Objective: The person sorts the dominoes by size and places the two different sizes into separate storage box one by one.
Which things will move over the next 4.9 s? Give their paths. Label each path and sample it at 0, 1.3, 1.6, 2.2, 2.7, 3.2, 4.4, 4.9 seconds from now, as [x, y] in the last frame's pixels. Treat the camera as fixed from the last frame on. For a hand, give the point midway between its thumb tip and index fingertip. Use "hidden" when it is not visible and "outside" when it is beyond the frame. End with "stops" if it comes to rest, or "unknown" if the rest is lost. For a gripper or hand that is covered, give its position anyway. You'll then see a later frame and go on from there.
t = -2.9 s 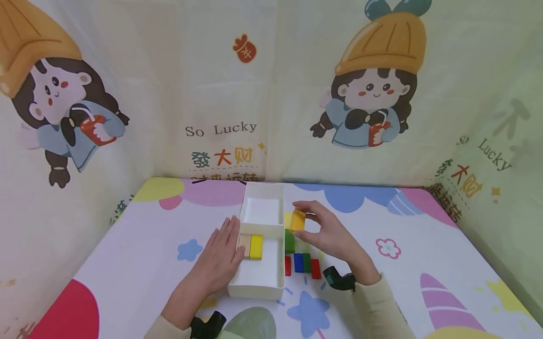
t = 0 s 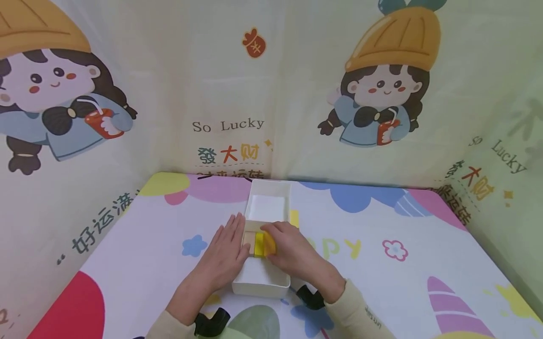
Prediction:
large pale yellow domino: [294, 218] [294, 218] [294, 218] [294, 218] [294, 218] [294, 218] [303, 222] [305, 224]
right hand: [263, 246] [262, 249] [262, 247] [266, 233] [289, 216] [297, 216] [294, 226] [298, 229]

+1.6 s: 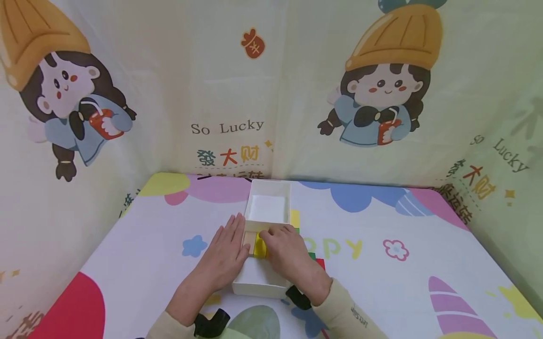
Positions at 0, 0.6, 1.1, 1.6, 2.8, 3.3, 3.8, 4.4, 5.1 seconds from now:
large pale yellow domino: [294, 218] [294, 218] [294, 218] [294, 218] [303, 224] [305, 226] [309, 227] [310, 224] [306, 216]
large light green domino: [297, 231] [297, 231] [297, 231] [297, 231] [295, 246] stops
right hand: [262, 249] [266, 235] [289, 218] [298, 217] [295, 227] [299, 230] [302, 232] [306, 226] [302, 215]

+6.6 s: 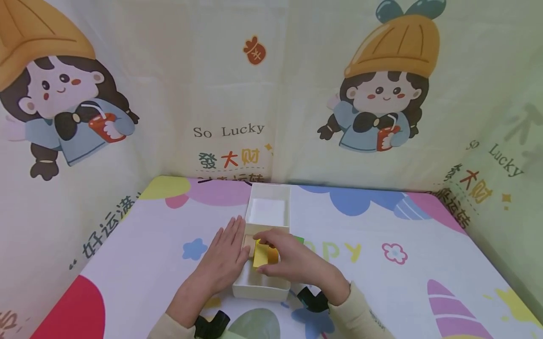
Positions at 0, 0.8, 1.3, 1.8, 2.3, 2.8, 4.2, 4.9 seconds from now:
large pale yellow domino: [260, 255] [252, 267] [253, 270] [254, 274] stops
right hand: [254, 257] [243, 267] [242, 268] [248, 259] [262, 242] [285, 232] [292, 247] [293, 244]

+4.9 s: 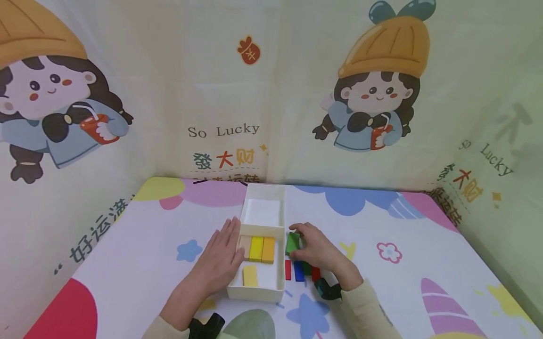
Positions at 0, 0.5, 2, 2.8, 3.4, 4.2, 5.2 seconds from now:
large light green domino: [293, 243] [293, 241] [293, 226] [269, 251] [264, 263] [263, 271] [265, 275]
right hand: [288, 244] [288, 241] [290, 224] [265, 250] [258, 266] [256, 271] [286, 244]

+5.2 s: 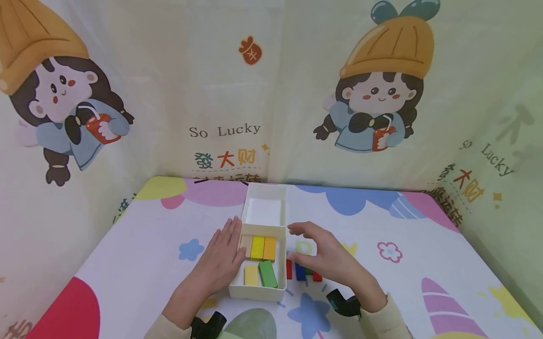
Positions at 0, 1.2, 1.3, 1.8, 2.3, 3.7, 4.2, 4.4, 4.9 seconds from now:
small dark green domino: [309, 270] [309, 270] [309, 270] [307, 263] [309, 266] [296, 231] [277, 217] [274, 214] [262, 213]
right hand: [289, 244] [301, 252] [301, 256] [298, 266] [301, 270] [289, 233] [271, 217] [268, 214] [257, 216]

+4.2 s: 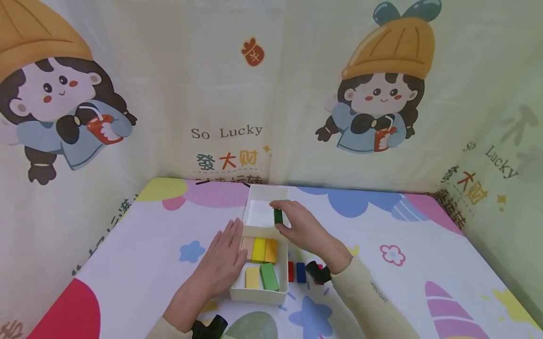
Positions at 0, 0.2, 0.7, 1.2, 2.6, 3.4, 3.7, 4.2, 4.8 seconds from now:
small dark green domino: [278, 217] [275, 213] [265, 213] [267, 214] [260, 213] [254, 212] [250, 214] [251, 218] [251, 223]
right hand: [272, 218] [269, 214] [259, 216] [262, 216] [257, 216] [249, 216] [247, 218] [247, 220] [256, 207]

